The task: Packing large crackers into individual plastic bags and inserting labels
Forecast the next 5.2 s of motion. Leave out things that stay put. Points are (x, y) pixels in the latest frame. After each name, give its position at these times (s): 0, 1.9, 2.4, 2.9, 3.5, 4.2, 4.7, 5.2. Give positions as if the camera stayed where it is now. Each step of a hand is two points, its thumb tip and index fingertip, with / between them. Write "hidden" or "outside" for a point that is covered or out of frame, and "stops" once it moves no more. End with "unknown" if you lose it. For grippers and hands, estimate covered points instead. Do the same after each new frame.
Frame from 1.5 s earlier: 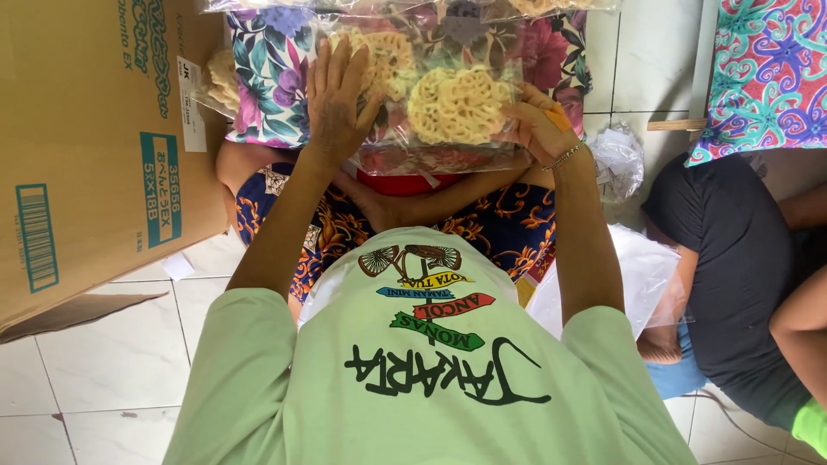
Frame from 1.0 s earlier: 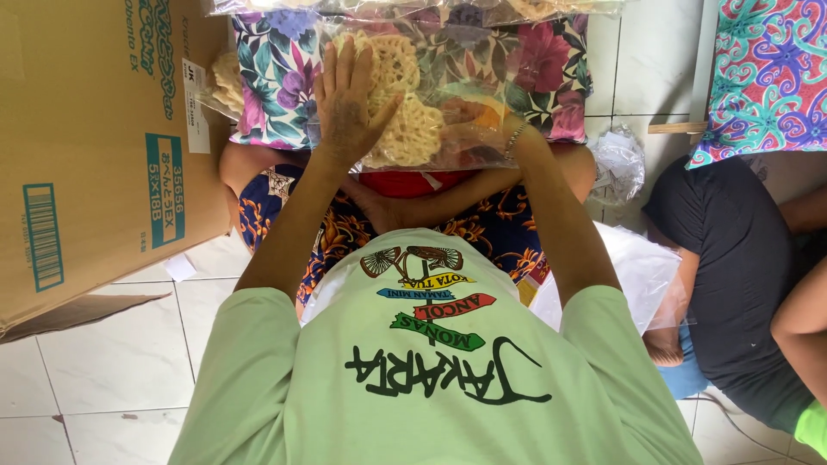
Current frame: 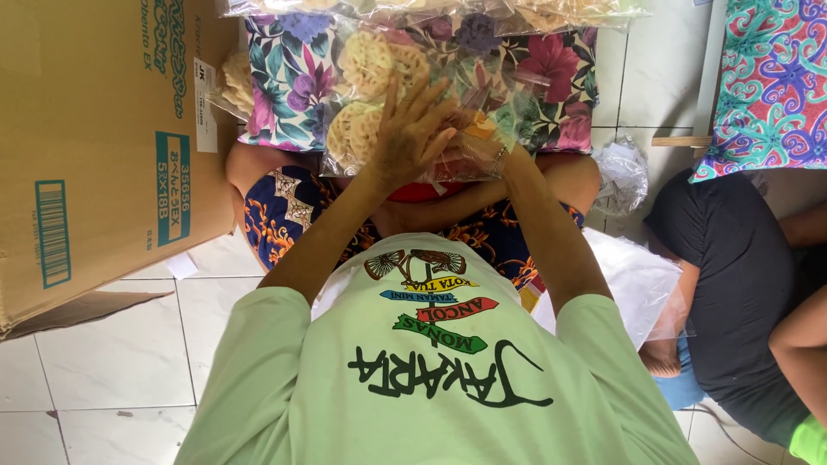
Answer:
clear plastic bag: (429, 106) (421, 121) (421, 121) (421, 121) (421, 121) (447, 100) (432, 99) (427, 93)
stack of round lattice crackers: hidden hidden hidden hidden (476, 50) (642, 70) (552, 126) (490, 107)
right hand: (437, 138)/(428, 121) (587, 127)/(593, 103) (573, 128)/(580, 103) (538, 102)/(551, 72) (471, 120)/(493, 68) (619, 112)/(659, 86) (576, 143)/(569, 115) (516, 119)/(520, 93)

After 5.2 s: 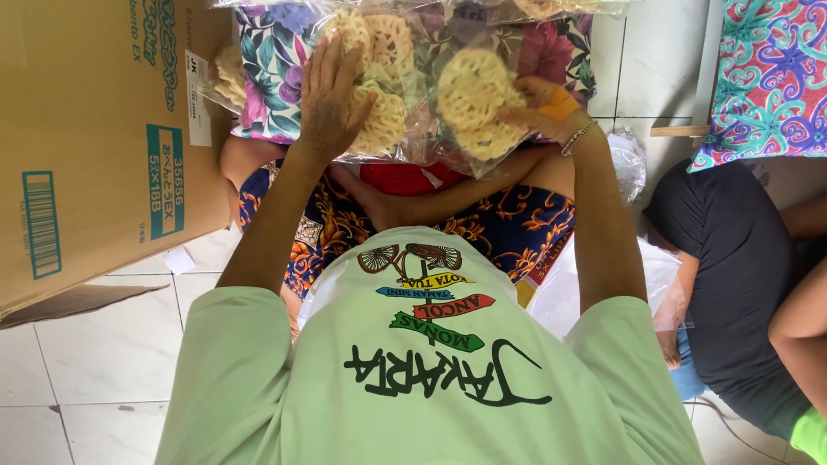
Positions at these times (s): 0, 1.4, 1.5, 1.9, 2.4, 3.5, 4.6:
clear plastic bag: (413, 88) (402, 114) (398, 109) (394, 94) (380, 60) (386, 115) (443, 97)
stack of round lattice crackers: (375, 121) (369, 148) (364, 147) (342, 124) hidden hidden (422, 127)
stack of round lattice crackers: (479, 102) (438, 83) (425, 81) (420, 75) hidden hidden (423, 71)
left hand: (374, 94)/(358, 49) (484, 141)/(494, 132) (487, 146)/(497, 137) (446, 179)/(447, 119) (303, 88)/(319, 41) (368, 38)/(363, 5) (417, 117)/(410, 70)
right hand: (505, 115)/(510, 88) (475, 118)/(468, 107) (468, 115)/(459, 108) (456, 118)/(452, 104) (554, 56)/outside (451, 136)/(453, 131) (624, 184)/(623, 176)

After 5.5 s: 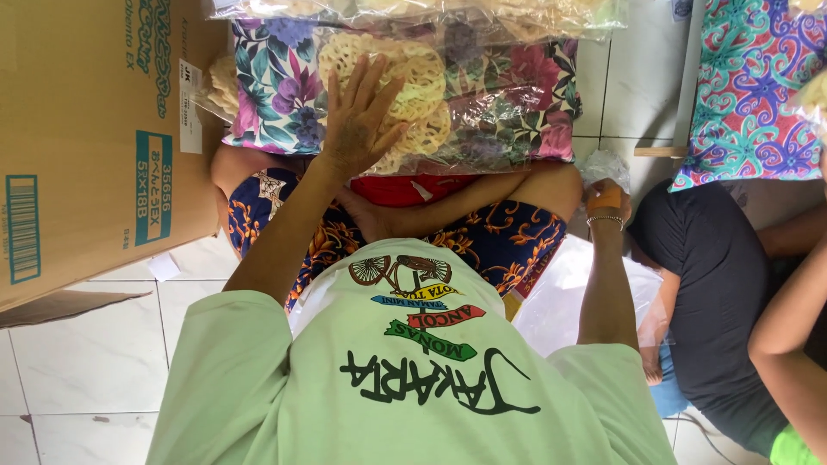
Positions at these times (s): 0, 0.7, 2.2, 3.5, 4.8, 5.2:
small white printed label: hidden hidden (590, 100) (517, 117) (450, 101) (437, 99)
right hand: (590, 191)/(593, 189) (626, 175)/(636, 170) (598, 113)/(597, 91) (507, 136)/(527, 105) (467, 100)/(469, 98) (454, 100)/(454, 95)

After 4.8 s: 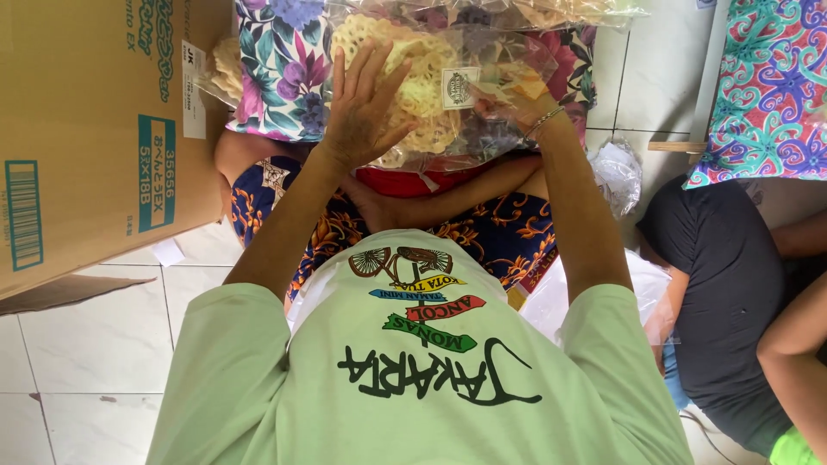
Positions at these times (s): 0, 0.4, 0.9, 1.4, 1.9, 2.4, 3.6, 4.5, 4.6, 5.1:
clear plastic bag: (433, 90) (429, 87) (417, 89) (415, 87) (407, 92) (407, 91) (392, 93) (429, 73) stops
stack of round lattice crackers: (416, 127) (416, 127) (348, 129) (350, 128) (343, 132) (357, 138) (323, 122) hidden hidden hidden
stack of round lattice crackers: (420, 71) (420, 71) (407, 67) (405, 70) (399, 73) (404, 66) (389, 65) hidden hidden hidden
small white printed label: (460, 88) (446, 86) (450, 79) (439, 82) (428, 91) (419, 93) (386, 98) hidden hidden hidden
left hand: (419, 120)/(408, 64) (414, 119)/(406, 70) (440, 139)/(435, 92) (452, 169)/(449, 121) (447, 158)/(435, 106) (396, 78)/(384, 38) (418, 175)/(413, 139) (345, 34)/(366, 7) (367, 29)/outside (377, 21)/(393, 4)
right hand: (477, 87)/(480, 85) (464, 87)/(464, 82) (467, 88)/(468, 64) (461, 84)/(462, 65) (447, 91)/(443, 75) (467, 79)/(455, 76) (413, 98)/(413, 89) (516, 52)/(523, 49) (514, 40)/(526, 47) (502, 56)/(509, 38)

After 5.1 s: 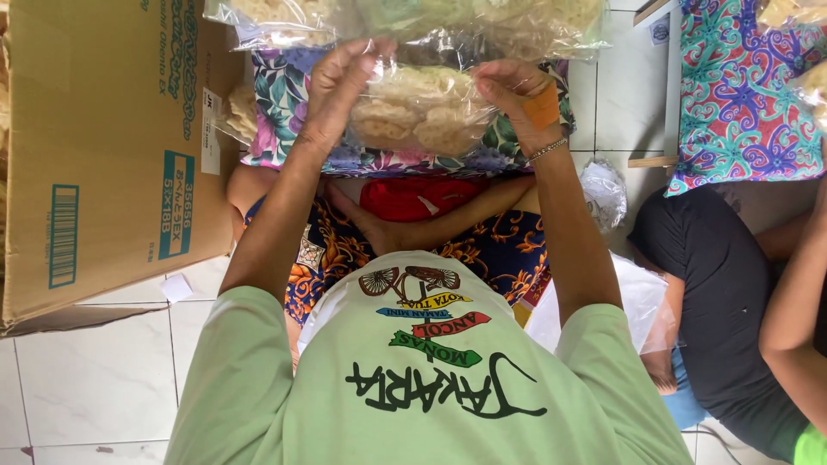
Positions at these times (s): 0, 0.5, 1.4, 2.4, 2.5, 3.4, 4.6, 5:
clear plastic bag: (420, 103) (426, 104) (432, 114) (479, 77) (419, 89) (424, 122) (300, 11) (305, 15)
left hand: (369, 62)/(383, 48) (370, 57)/(388, 46) (371, 70)/(374, 81) (394, 226)/(406, 181) (437, 238)/(415, 153) (367, 174)/(377, 170) outside outside
right hand: (481, 87)/(486, 72) (507, 69)/(508, 56) (524, 86)/(520, 94) (494, 142)/(536, 74) (456, 145)/(480, 87) (452, 167)/(464, 145) (473, 190)/(481, 167) (473, 196)/(479, 173)

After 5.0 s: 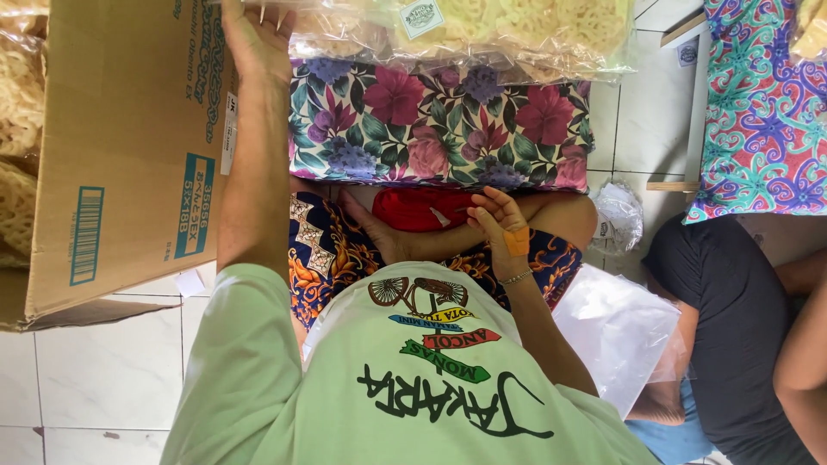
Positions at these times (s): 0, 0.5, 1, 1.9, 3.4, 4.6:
clear plastic bag: hidden (609, 327) (606, 332) (441, 162) (413, 130) (401, 124)
left hand: outside (326, 136)/(299, 105) (387, 199)/(392, 178) (403, 152)/(400, 119) (459, 202)/(458, 137) (418, 140)/(417, 103)
right hand: (482, 212)/(489, 189) (572, 305)/(603, 298) (597, 317)/(601, 317) (478, 150)/(486, 129) (490, 154)/(492, 148) (468, 138)/(466, 139)

